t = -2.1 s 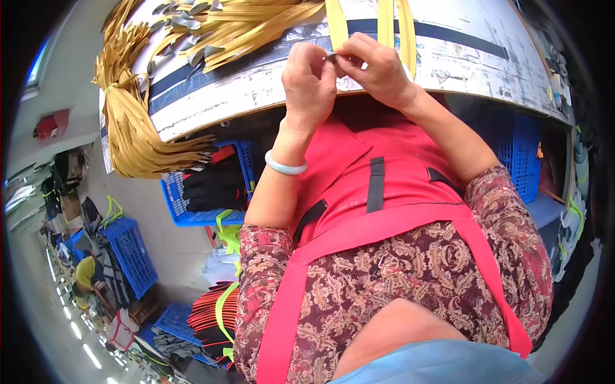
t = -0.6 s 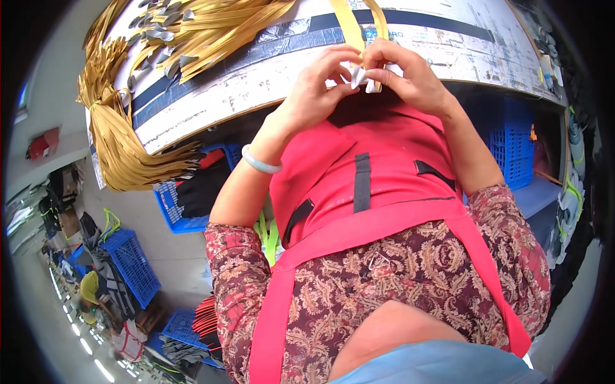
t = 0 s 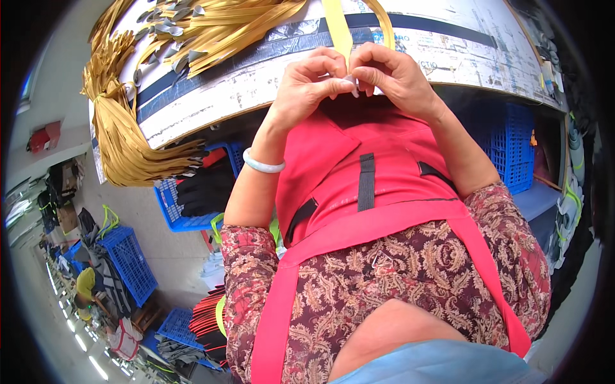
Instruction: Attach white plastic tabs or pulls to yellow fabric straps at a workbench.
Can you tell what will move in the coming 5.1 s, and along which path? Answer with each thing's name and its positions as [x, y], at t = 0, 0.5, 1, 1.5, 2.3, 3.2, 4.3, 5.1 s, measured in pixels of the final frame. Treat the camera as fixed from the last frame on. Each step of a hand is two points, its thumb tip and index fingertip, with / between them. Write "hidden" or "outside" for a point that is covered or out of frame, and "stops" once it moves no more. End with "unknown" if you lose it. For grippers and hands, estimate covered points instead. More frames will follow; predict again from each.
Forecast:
yellow strap with tab: [340, 35] [333, 33] [317, 31] [310, 40] hidden hidden hidden hidden
yellow strap with tab: [386, 29] [386, 29] [386, 29] [386, 29] [363, 51] [337, 59] [322, 47] [328, 36]
left hand: [352, 85]/[350, 79] [334, 76]/[334, 68] [316, 70]/[318, 53] [307, 74]/[298, 76] [377, 106]/[384, 96] [341, 113]/[345, 105] [319, 89]/[317, 86] [327, 76]/[319, 74]
right hand: [356, 76]/[355, 75] [344, 73]/[347, 69] [334, 64]/[329, 59] [349, 56]/[349, 63] [387, 96]/[381, 97] [344, 97]/[343, 105] [336, 100]/[332, 92] [333, 74]/[335, 72]

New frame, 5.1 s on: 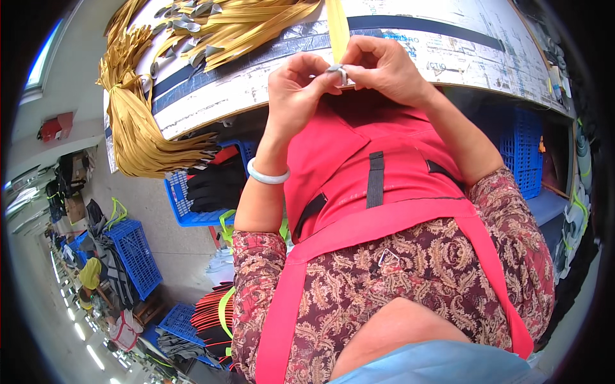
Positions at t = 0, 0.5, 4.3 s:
bundle of yellow straps with grey tabs: [242, 26] [242, 26] outside
left hand: [338, 74]/[330, 71] [331, 79]/[332, 75] [195, 105]/[190, 97]
right hand: [344, 71]/[346, 70] [355, 56]/[352, 64] unknown

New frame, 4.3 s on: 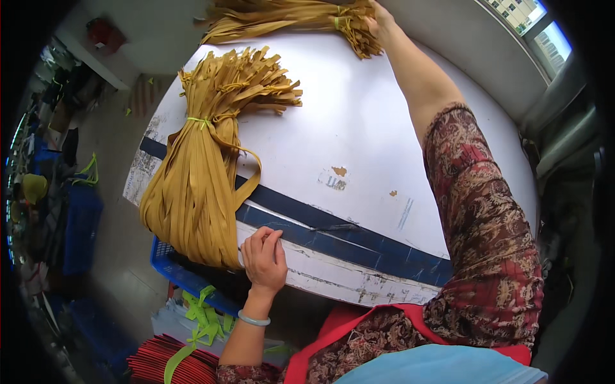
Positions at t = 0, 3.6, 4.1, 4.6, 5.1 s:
bundle of yellow straps with grey tabs: [293, 19] [260, 116] stops
bundle of yellow straps with white tabs: hidden [454, 305] [444, 306] [464, 341] [464, 341]
yellow strap with tab: hidden hidden hidden [369, 243] [380, 249]
left hand: [278, 242]/[279, 232] [364, 294]/[381, 292] [354, 306]/[375, 306] [359, 272]/[358, 264] [365, 271]/[368, 256]
right hand: [372, 2]/[373, 10] [480, 177]/[474, 165] [457, 204]/[459, 190] [421, 302]/[420, 295] [395, 318]/[393, 309]

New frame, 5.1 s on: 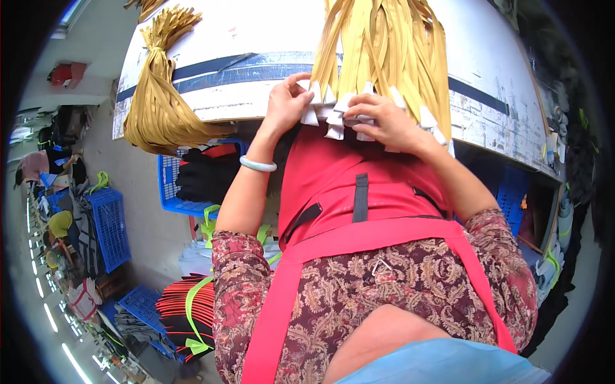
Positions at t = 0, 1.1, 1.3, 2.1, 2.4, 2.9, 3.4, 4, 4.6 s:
yellow strap with tab: [319, 69] [385, 58] [387, 57] [363, 74] [259, 29] stops
yellow strap with tab: hidden hidden hidden hidden [309, 87] [311, 91] [326, 95] [308, 90] [329, 87]
left hand: [310, 91]/[309, 78] [364, 84]/[363, 75] [364, 82]/[362, 74] [351, 75]/[346, 74] [231, 52]/[228, 47] [304, 119]/[293, 112] [314, 113]/[322, 113] [303, 115]/[300, 108] [325, 106]/[321, 103]
right hand: [357, 126]/[349, 115] [376, 78]/[371, 77] [370, 76]/[372, 76] [367, 64]/[365, 73] [381, 76]/[381, 86] [341, 105]/[345, 102] [332, 117]/[330, 108] [340, 116]/[339, 112] [331, 98]/[331, 90]

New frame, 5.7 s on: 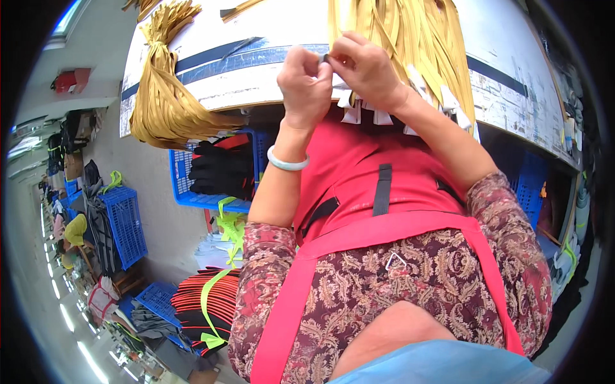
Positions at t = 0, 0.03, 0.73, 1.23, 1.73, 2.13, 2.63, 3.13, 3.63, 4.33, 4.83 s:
yellow strap with tab: [331, 48] [332, 48] [228, 29] hidden hidden hidden hidden hidden hidden hidden hidden
yellow strap with tab: hidden hidden [336, 54] [320, 40] [338, 48] [341, 51] [338, 44] outside stops
left hand: [323, 65]/[319, 64] [321, 64]/[319, 61] [229, 51]/[228, 45] [332, 75]/[328, 71] [332, 61]/[335, 54] [338, 61]/[338, 54] [335, 65]/[335, 56] [211, 62]/[197, 54] [159, 127]/[152, 24] [147, 277]/[89, 91] [397, 73]/[403, 62]
right hand: [332, 63]/[339, 58] [332, 63]/[338, 57] [390, 46]/[392, 56] [355, 73]/[360, 77] [341, 62]/[336, 58] [341, 60]/[347, 58] [347, 53]/[344, 52] [434, 65]/[434, 69] [414, 76]/[417, 73] [416, 95]/[424, 93] [403, 90]/[413, 71]

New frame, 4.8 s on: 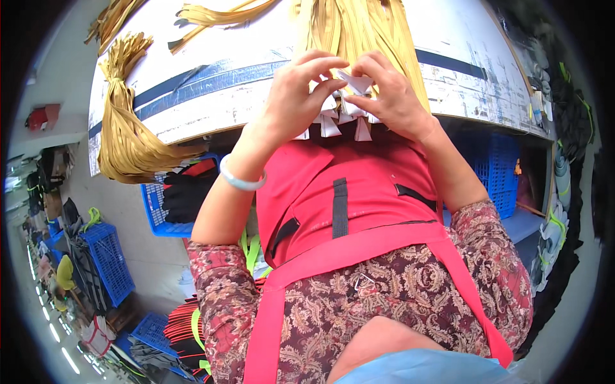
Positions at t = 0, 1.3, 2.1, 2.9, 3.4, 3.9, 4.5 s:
yellow strap with tab: [348, 75] [300, 58] [303, 74] [302, 85] [306, 80] [306, 98] hidden
left hand: [339, 81]/[344, 69] [296, 69]/[294, 71] [294, 95]/[295, 91] [301, 108]/[299, 99] [292, 93]/[284, 69] [299, 117]/[306, 112] [297, 110]/[287, 88]
right hand: [350, 97]/[359, 76] [311, 68]/[315, 68] [315, 73]/[314, 74] [312, 102]/[314, 103] [317, 87]/[318, 85] [327, 100]/[329, 105] [303, 86]/[308, 83]

